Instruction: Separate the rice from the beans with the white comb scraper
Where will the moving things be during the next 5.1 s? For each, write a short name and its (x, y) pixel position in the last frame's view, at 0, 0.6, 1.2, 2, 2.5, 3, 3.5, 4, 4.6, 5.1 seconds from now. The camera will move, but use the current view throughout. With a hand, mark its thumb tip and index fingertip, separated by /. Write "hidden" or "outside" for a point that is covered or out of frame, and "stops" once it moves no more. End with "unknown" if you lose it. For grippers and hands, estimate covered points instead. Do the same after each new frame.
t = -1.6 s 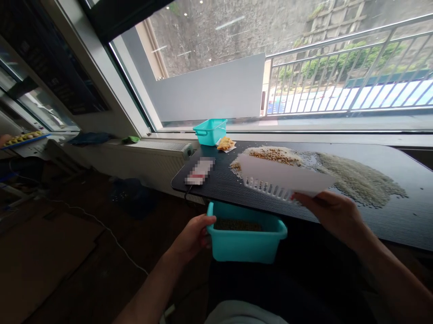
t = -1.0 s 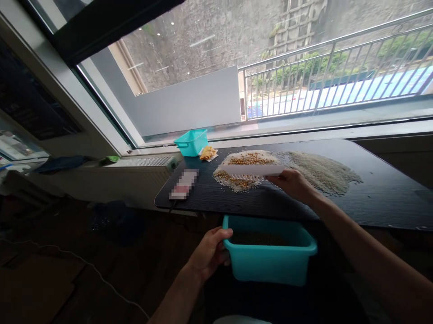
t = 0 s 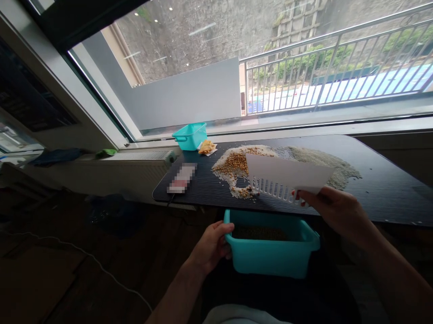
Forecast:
white comb scraper: (286, 178) (297, 181) (288, 185) (283, 180) (279, 183) (279, 185) (283, 190) (280, 196) (275, 194) (280, 191)
teal plastic bin with beans: (271, 246) (270, 245) (268, 243) (264, 241) stops
right hand: (296, 192)/(297, 194) (307, 194)/(304, 191) (298, 198)/(296, 194) (294, 194)/(290, 192) (292, 194)/(288, 191) (292, 197)/(287, 193) (294, 203)/(291, 198) (296, 210)/(294, 208) (288, 207)/(284, 203) (293, 204)/(289, 200)

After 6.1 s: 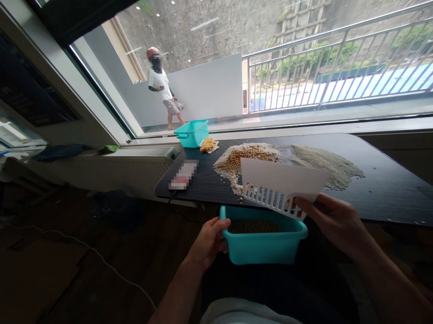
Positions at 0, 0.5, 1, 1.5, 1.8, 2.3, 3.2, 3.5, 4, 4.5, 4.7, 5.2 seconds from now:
white comb scraper: (281, 185) (271, 185) (240, 182) (263, 189) (291, 181) (288, 168) (276, 172) (276, 176) (281, 178) (282, 179) (281, 178) (282, 182)
teal plastic bin with beans: (262, 237) (257, 235) (243, 232) (253, 236) (264, 239) stops
left hand: (232, 218)/(221, 231) (227, 216)/(215, 231) (214, 214)/(204, 229) (222, 216)/(212, 229) (230, 216)/(221, 229) stops
right hand: (291, 199)/(290, 196) (284, 197)/(281, 194) (251, 191)/(252, 195) (272, 203)/(269, 199) (298, 197)/(297, 195) (295, 181)/(292, 185) (290, 186)/(286, 186) (291, 188)/(287, 189) (296, 191)/(290, 189) (296, 191)/(290, 188) (295, 189)/(289, 187) (298, 192)/(291, 188)

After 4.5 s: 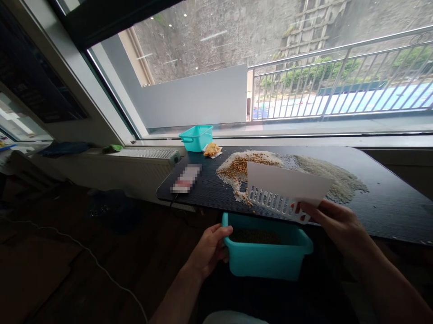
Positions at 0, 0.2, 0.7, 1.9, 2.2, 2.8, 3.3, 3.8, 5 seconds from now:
white comb scraper: (286, 189) (285, 188) (286, 192) (283, 198) (277, 196) (293, 188) (277, 183) (279, 189) (268, 189)
right hand: (300, 202)/(293, 199) (299, 201)/(292, 198) (302, 203)/(294, 199) (301, 208)/(293, 204) (294, 206)/(287, 202) (301, 200)/(298, 198) (290, 195)/(286, 195) (292, 200)/(287, 197) (282, 200)/(277, 200)

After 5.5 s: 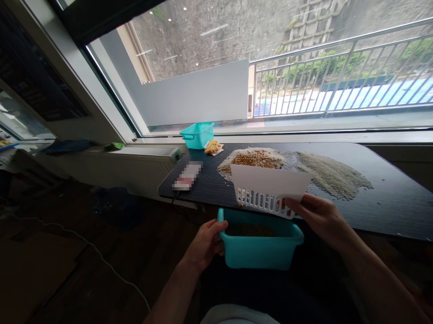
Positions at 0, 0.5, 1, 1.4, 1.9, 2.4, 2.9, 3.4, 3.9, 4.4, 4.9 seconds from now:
white comb scraper: (269, 189) (271, 191) (270, 191) (270, 192) (305, 175) (302, 179) (273, 174) (273, 176) (276, 179) stops
right hand: (286, 201)/(280, 199) (289, 202)/(282, 198) (287, 202)/(281, 198) (283, 205)/(278, 200) (311, 188)/(310, 193) (309, 191)/(307, 194) (288, 182)/(284, 183) (291, 186)/(286, 186) (294, 188)/(288, 188) (294, 191)/(288, 190) (294, 192)/(288, 192)

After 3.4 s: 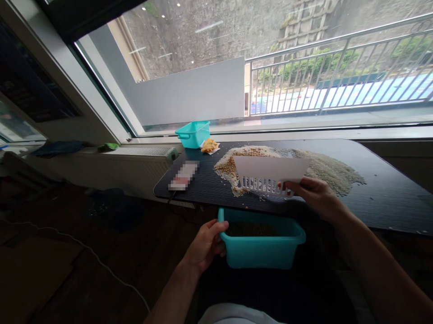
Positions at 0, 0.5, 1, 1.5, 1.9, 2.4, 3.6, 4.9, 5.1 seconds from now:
white comb scraper: (270, 174) (273, 177) (271, 178) (271, 179) (269, 180) (268, 184) (271, 188) (289, 176) (273, 177)
right hand: (287, 183)/(282, 183) (290, 186)/(285, 185) (290, 188)/(285, 187) (290, 189)/(284, 190) (289, 190)/(283, 189) (288, 195)/(282, 195) (293, 197)/(285, 196) (300, 191)/(297, 192) (284, 191)/(283, 194)

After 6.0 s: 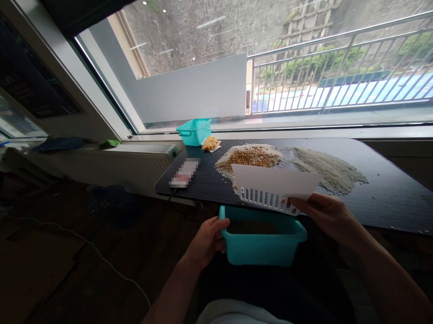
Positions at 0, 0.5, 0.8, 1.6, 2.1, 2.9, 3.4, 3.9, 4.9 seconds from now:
white comb scraper: (273, 187) (262, 183) (279, 172) (263, 171) (261, 173) (210, 189) (267, 182) (284, 178) (313, 172)
teal plastic bin with beans: (262, 237) (261, 237) (262, 237) (260, 236) (252, 233) (208, 226) (237, 232) (260, 238) (281, 247)
left hand: (231, 218)/(218, 232) (231, 218)/(218, 231) (231, 218)/(219, 230) (230, 218)/(218, 230) (223, 216)/(211, 230) (180, 214)/(169, 228) (208, 215)/(198, 229) (230, 218)/(219, 230) (248, 221)/(234, 232)
right hand: (294, 202)/(286, 200) (273, 193)/(272, 196) (285, 183)/(284, 185) (275, 181)/(274, 187) (273, 183)/(273, 186) (219, 196)/(219, 196) (267, 200)/(266, 197) (289, 196)/(286, 197) (317, 187)/(315, 191)

